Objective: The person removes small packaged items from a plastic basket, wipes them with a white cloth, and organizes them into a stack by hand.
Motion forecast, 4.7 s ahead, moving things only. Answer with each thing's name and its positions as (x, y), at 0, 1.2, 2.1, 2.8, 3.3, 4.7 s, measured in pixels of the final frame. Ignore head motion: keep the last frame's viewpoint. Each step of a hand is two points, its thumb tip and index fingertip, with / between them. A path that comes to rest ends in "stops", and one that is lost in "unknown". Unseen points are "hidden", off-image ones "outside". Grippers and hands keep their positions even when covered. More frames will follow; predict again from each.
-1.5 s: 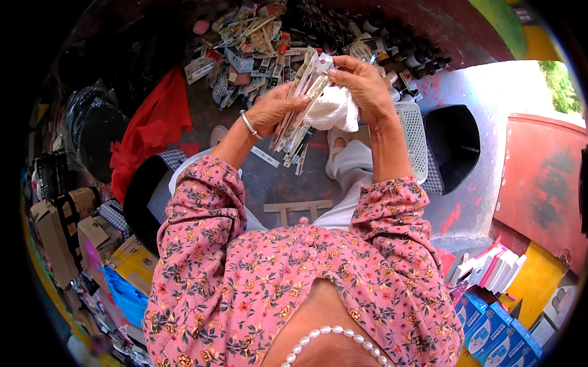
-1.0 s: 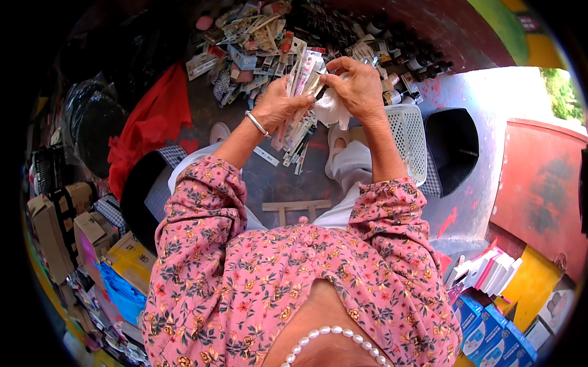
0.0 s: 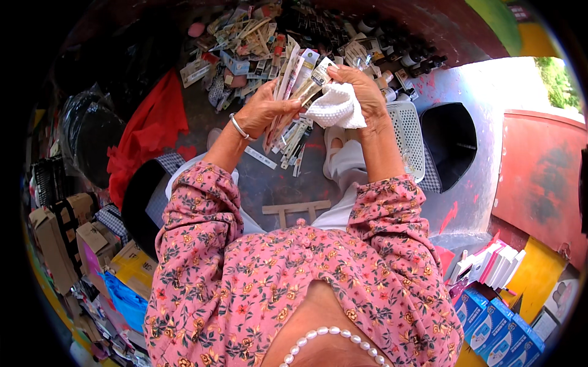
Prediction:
bundle of slim white and pink packets: (290, 92) (278, 95) (284, 98) (279, 105) (279, 99) (280, 96)
white cloth: (336, 106) (330, 93) (332, 110) (293, 114) (321, 132) (308, 136)
left hand: (301, 102)/(303, 88) (292, 92)/(296, 81) (299, 101)/(303, 92) (293, 92)/(300, 87) (286, 89)/(287, 83) (289, 85)/(300, 80)
right hand: (329, 67)/(326, 69) (342, 64)/(344, 61) (321, 71)/(317, 70) (294, 83)/(295, 73) (311, 82)/(318, 94) (293, 104)/(300, 96)

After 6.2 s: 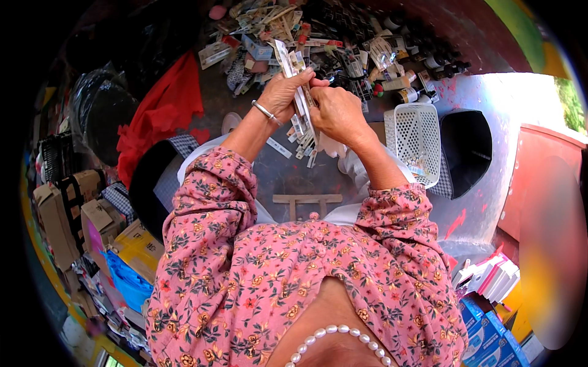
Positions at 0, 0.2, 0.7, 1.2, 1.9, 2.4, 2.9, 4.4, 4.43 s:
bundle of slim white and pink packets: (299, 92) (296, 97) (305, 86) (303, 91) (302, 89) (295, 85) (299, 83) (431, 171) (427, 170)
white cloth: (331, 144) (324, 147) (331, 140) (324, 139) (331, 142) (333, 149) (322, 149) (418, 198) (413, 197)
left hand: (310, 69)/(314, 74) (302, 62)/(303, 77) (309, 62)/(322, 67) (303, 61)/(320, 77) (315, 69)/(321, 73) (303, 61)/(309, 66) (296, 58)/(301, 66) (280, 53)/(301, 61) (283, 54)/(304, 62)
right hand: (311, 105)/(317, 104) (305, 105)/(310, 110) (316, 102)/(312, 104) (307, 97)/(313, 98) (309, 104)/(312, 110) (309, 107)/(318, 116) (296, 106)/(307, 123) (420, 169)/(414, 171) (416, 172)/(410, 175)

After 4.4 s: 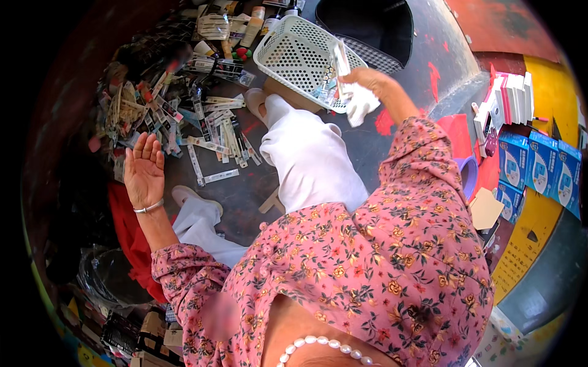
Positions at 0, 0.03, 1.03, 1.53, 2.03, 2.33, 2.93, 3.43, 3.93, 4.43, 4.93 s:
bundle of slim white and pink packets: (343, 72) (341, 73) (315, 70) (319, 80) (306, 64) stops
white cloth: (360, 104) (356, 106) (328, 95) (282, 89) (205, 88) (138, 165) (143, 205) (143, 200) (144, 196) stops
bundle of long cream packets: (225, 130) (225, 130) (225, 130) (225, 130) (225, 130) (225, 130) (241, 145) (233, 140) (231, 122) (232, 123) (242, 101)
left hand: (127, 150)/(144, 134) (129, 148)/(146, 132) (151, 146)/(161, 138) (148, 153)/(157, 142) (135, 144)/(148, 127) (118, 157)/(125, 144) (126, 205)/(132, 191) (126, 200)/(133, 186) (127, 194)/(134, 182) (127, 191)/(134, 181) unknown
right hand: (335, 78)/(333, 85) (337, 83)/(335, 90) (313, 80)/(325, 80) (323, 76)/(311, 64) (175, 64)/(183, 63) (116, 140)/(126, 141) (246, 146)/(239, 146) (239, 137)/(232, 132) (228, 116)/(223, 107) (224, 125)/(220, 125) (236, 105)/(236, 104)

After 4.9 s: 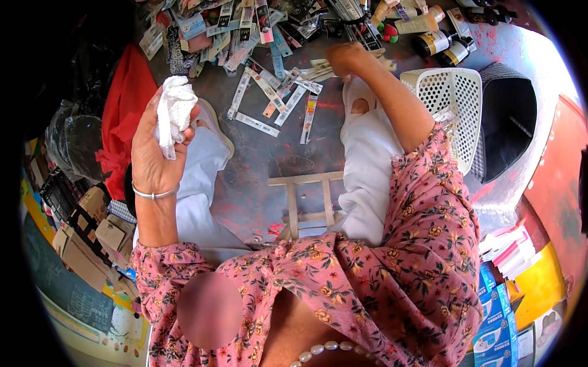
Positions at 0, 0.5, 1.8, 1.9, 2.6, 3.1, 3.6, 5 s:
white cloth: (178, 107) (178, 108) (175, 108) (174, 109) (177, 114) (182, 113) (189, 110) (239, 137)
bundle of long cream packets: (345, 67) (296, 91) (303, 68) (303, 67) (307, 77) (269, 69) (287, 47) (284, 73)
right hand: (340, 71)/(339, 67) (289, 92)/(287, 87) (310, 69)/(296, 59) (303, 72)/(291, 64) (303, 76)/(303, 74) (276, 81)/(274, 67) (292, 66)/(295, 51) (281, 155)/(231, 13)

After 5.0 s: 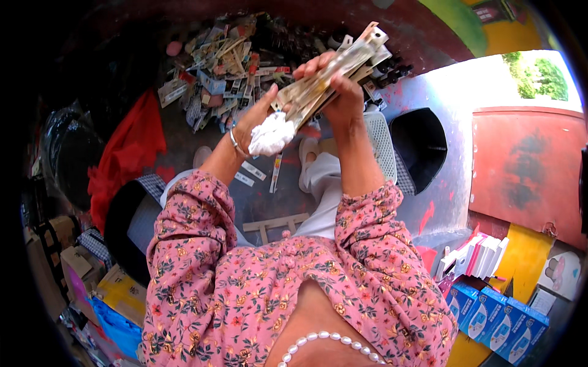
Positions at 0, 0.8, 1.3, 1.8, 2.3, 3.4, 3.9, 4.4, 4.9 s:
white cloth: (272, 134) (273, 139) (263, 136) (246, 127) (242, 115) (287, 91) (271, 94) (267, 95) (256, 95)
bundle of long cream packets: (329, 75) (336, 89) (358, 85) (294, 96) (296, 105) (309, 96) (298, 88) (293, 88) (284, 86)
left hand: (272, 84)/(308, 95) (291, 104)/(297, 111) (275, 103)/(281, 111) (263, 98)/(271, 104) (249, 77)/(272, 86) (263, 80)/(276, 73) (290, 105)/(299, 109) (287, 111)/(285, 123) (274, 113)/(290, 116)
right hand: (336, 79)/(323, 63) (351, 78)/(338, 70) (378, 74)/(370, 65) (285, 118)/(283, 99) (285, 112)/(285, 111) (301, 77)/(299, 81) (289, 85)/(290, 87) (280, 76)/(281, 80) (293, 123)/(277, 95)

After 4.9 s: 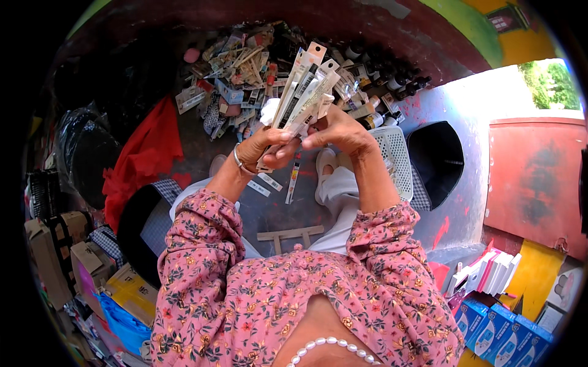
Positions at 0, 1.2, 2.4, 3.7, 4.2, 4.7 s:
white cloth: (270, 112) (309, 95) (358, 115) (322, 135) (335, 149) (339, 159)
bundle of long cream packets: (299, 103) (299, 122) (309, 131) (290, 121) (303, 134) (308, 160)
left hand: (288, 132)/(306, 134) (302, 136)/(303, 140) (295, 151)/(313, 155) (285, 131)/(304, 136) (294, 148)/(313, 161) (295, 148)/(327, 172)
right hand: (308, 143)/(292, 112) (325, 100)/(325, 87) (359, 103)/(342, 83) (310, 106)/(315, 101) (328, 99)/(320, 101) (338, 128)/(320, 125)

